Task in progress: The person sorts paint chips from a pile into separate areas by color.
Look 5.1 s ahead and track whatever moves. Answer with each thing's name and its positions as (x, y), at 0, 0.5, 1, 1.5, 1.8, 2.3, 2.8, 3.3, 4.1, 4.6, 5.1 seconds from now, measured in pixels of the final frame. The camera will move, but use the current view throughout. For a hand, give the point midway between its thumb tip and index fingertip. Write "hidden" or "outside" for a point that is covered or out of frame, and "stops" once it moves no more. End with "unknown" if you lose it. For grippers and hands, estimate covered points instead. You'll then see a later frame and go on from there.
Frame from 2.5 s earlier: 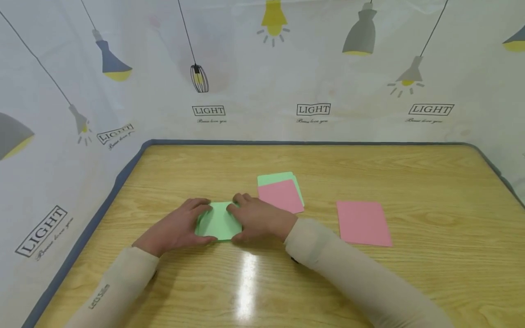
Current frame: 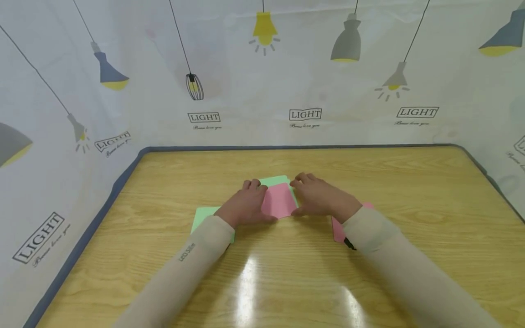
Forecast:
pink square paint chip: (279, 201) (275, 200) (275, 199) (273, 199) (274, 199) (281, 198) (310, 202) (337, 208) (360, 218) (361, 221) (353, 220)
left hand: (271, 203) (269, 201) (268, 201) (270, 200) (270, 201) (278, 202) (304, 207) (328, 215) (347, 225) (346, 225) (332, 213)
right hand: (290, 197) (281, 197) (280, 196) (277, 199) (278, 199) (287, 198) (311, 202) (333, 210) (353, 219) (352, 222) (348, 222)

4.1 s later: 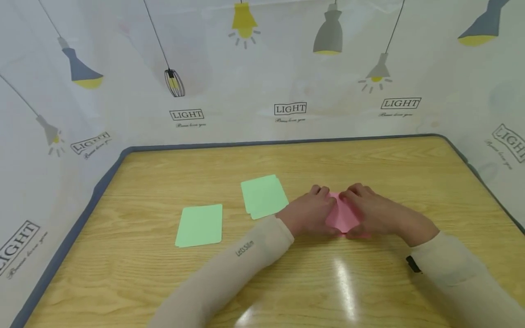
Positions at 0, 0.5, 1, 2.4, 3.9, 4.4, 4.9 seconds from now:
pink square paint chip: (343, 213) (344, 217) (332, 216) (325, 204) stops
green square paint chip: (264, 195) (264, 195) (264, 195) (263, 195) (259, 196) (255, 196) (223, 204)
left hand: (333, 219) (332, 219) (318, 208) (260, 198) (260, 199) (260, 200) (232, 208)
right hand: (339, 213) (338, 216) (334, 216) (271, 194) (268, 196) (265, 198) (239, 205)

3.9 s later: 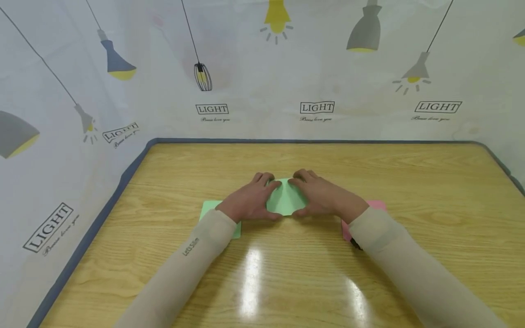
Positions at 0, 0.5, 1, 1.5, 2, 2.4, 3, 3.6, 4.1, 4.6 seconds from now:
green square paint chip: (286, 197) (284, 197) (255, 203) (225, 219) (215, 222) (215, 224) (221, 222) stops
left hand: (282, 198) (281, 199) (253, 206) (229, 217) (221, 220) (221, 220) (230, 210) (260, 199) (277, 197) (279, 199)
right hand: (289, 195) (287, 197) (260, 203) (236, 216) (231, 220) (232, 219) (244, 212) (282, 192) (289, 195) (289, 196)

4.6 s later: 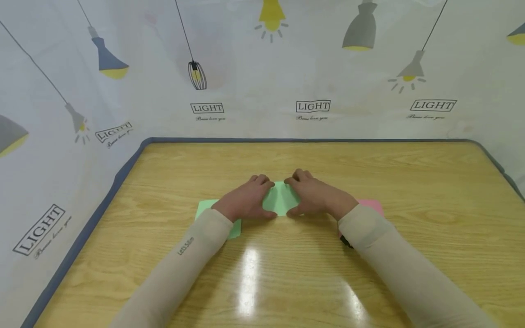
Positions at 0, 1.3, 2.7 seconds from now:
green square paint chip: (281, 199) (282, 203) (209, 224)
left hand: (275, 198) (277, 203) (221, 218)
right hand: (286, 195) (282, 199) (232, 216)

